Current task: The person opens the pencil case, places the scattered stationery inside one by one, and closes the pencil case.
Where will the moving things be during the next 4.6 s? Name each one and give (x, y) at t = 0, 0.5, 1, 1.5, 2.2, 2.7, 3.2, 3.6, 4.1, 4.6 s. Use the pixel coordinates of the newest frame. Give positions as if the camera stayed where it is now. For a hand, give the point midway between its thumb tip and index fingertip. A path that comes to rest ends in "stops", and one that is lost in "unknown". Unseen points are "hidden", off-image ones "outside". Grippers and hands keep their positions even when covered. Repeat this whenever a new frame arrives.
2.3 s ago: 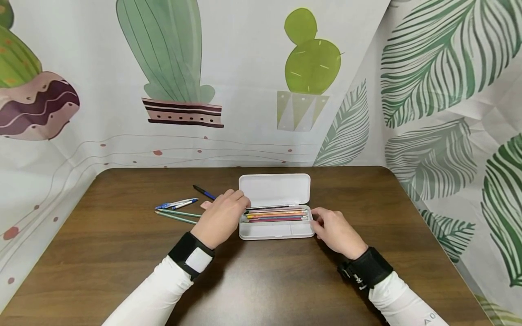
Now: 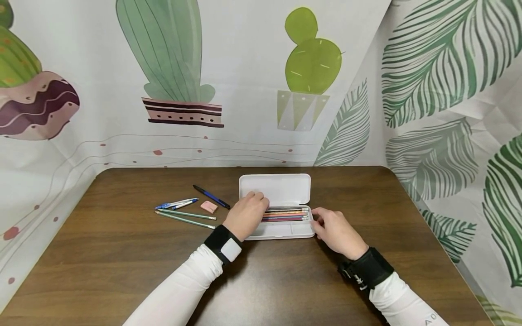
left hand: (259, 208) (259, 209) (255, 209) (247, 207) (224, 210) (203, 212) (184, 215) (179, 219) (178, 222) (177, 223)

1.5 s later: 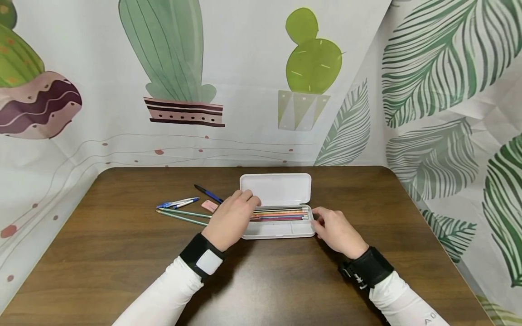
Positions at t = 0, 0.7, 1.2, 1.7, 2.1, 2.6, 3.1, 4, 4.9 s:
left hand: (248, 207) (225, 209) (203, 212) (185, 214) (180, 219) (179, 221) (178, 222) (180, 225) (184, 220)

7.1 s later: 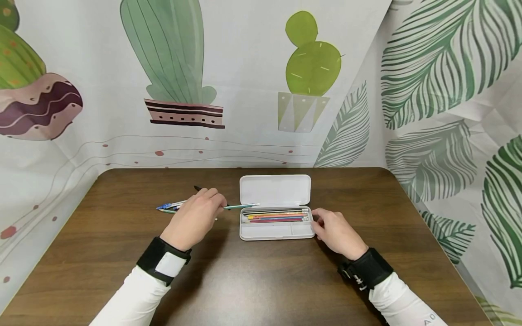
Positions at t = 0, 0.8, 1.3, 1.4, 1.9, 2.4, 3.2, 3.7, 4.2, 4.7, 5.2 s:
green pencil with white eraser: (230, 207) (249, 206) (261, 208) (263, 207) (272, 208) (277, 208) (281, 208) (282, 210) (283, 211) (276, 212) (276, 212)
left hand: (219, 208) (237, 206) (240, 208) (242, 208) (254, 208) (262, 208) (270, 209) (271, 210) (271, 210) (269, 210) (264, 210)

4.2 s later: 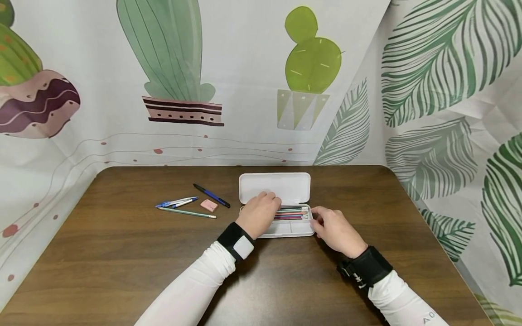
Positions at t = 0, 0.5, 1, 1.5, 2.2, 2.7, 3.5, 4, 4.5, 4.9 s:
left hand: (270, 208) (268, 209) (263, 209) (256, 208) (234, 206) (210, 209) (188, 213) (185, 217) stops

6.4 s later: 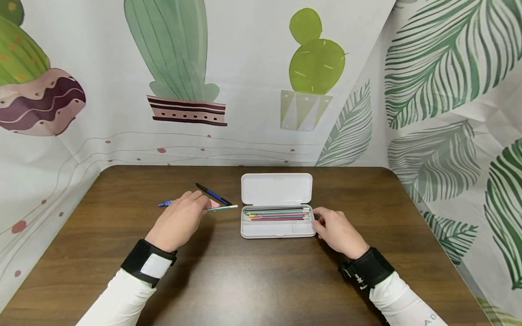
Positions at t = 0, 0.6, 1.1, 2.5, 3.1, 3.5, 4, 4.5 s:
green pencil with white eraser: (210, 210) (221, 208) (233, 206) (267, 205) (279, 207) (283, 208) (287, 209) (289, 211)
left hand: (204, 211) (214, 208) (227, 207) (256, 205) (267, 205) (271, 206) (277, 208) (279, 208)

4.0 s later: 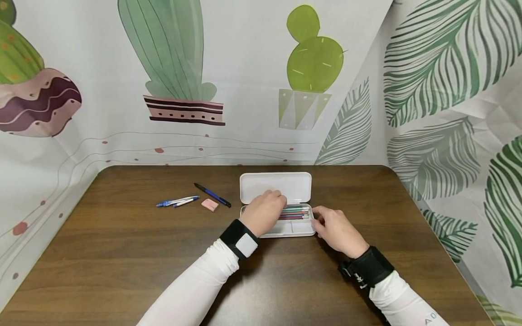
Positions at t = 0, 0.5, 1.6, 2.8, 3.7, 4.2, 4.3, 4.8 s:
green pencil with white eraser: (286, 209) (289, 211) (288, 213) (286, 213) (276, 214) stops
left hand: (277, 208) (279, 208) (278, 208) (278, 209) (264, 208) (246, 203) (243, 202) (227, 197)

